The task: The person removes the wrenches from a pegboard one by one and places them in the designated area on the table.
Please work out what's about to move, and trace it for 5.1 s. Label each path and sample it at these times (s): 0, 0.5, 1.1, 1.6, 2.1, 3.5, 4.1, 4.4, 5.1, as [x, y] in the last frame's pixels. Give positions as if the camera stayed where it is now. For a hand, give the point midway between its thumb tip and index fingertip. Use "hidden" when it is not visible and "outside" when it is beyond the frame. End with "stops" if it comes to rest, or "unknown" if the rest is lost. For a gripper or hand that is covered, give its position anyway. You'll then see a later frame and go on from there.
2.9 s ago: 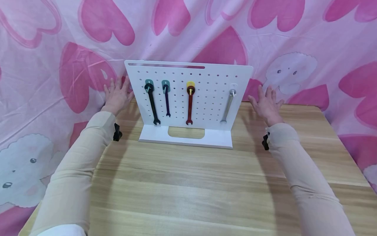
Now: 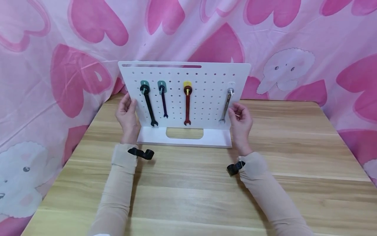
silver wrench: [227, 106] [227, 106] [226, 105] [226, 105] [227, 106] [228, 115] [229, 118] [229, 120] [233, 119]
right hand: [233, 106] [229, 105] [228, 106] [227, 106] [227, 108] [229, 117] [230, 120] [230, 120] [234, 118]

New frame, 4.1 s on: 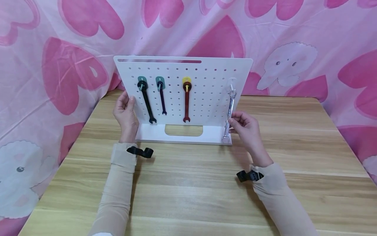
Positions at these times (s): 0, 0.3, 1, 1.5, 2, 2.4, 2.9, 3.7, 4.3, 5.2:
silver wrench: [229, 115] [230, 117] [234, 117] [238, 115] [252, 111] [256, 111] [254, 114] [253, 118] [253, 121] [250, 123]
right hand: [231, 118] [231, 118] [236, 116] [239, 114] [253, 110] [257, 111] [255, 114] [255, 118] [255, 119] [253, 121]

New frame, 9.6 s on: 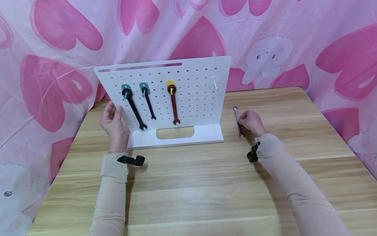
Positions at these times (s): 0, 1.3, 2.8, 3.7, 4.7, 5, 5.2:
right hand: [240, 121] [236, 107] [182, 108] [175, 110] [172, 112] stops

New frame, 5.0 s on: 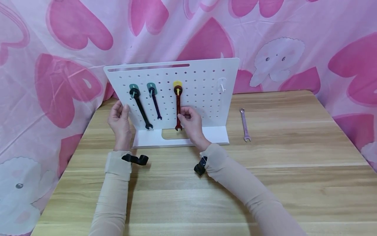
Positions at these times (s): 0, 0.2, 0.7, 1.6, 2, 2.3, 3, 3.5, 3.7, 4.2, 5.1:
red wrench: [178, 108] [178, 109] [179, 110] [179, 115] [180, 116] [180, 116] [180, 119] [180, 120] stops
right hand: [178, 113] [178, 113] [179, 115] [180, 119] [180, 120] [180, 120] [180, 123] stops

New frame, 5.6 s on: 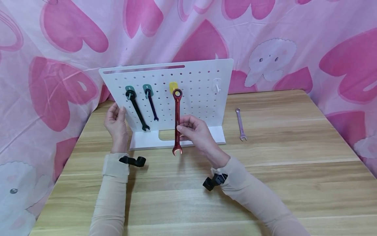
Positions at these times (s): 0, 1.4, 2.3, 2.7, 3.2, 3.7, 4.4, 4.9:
red wrench: [177, 122] [213, 113] [248, 108] [252, 110] [254, 115] [253, 121] [251, 124] [250, 125]
right hand: [177, 125] [214, 117] [249, 110] [253, 112] [255, 116] [255, 122] [253, 125] [252, 125]

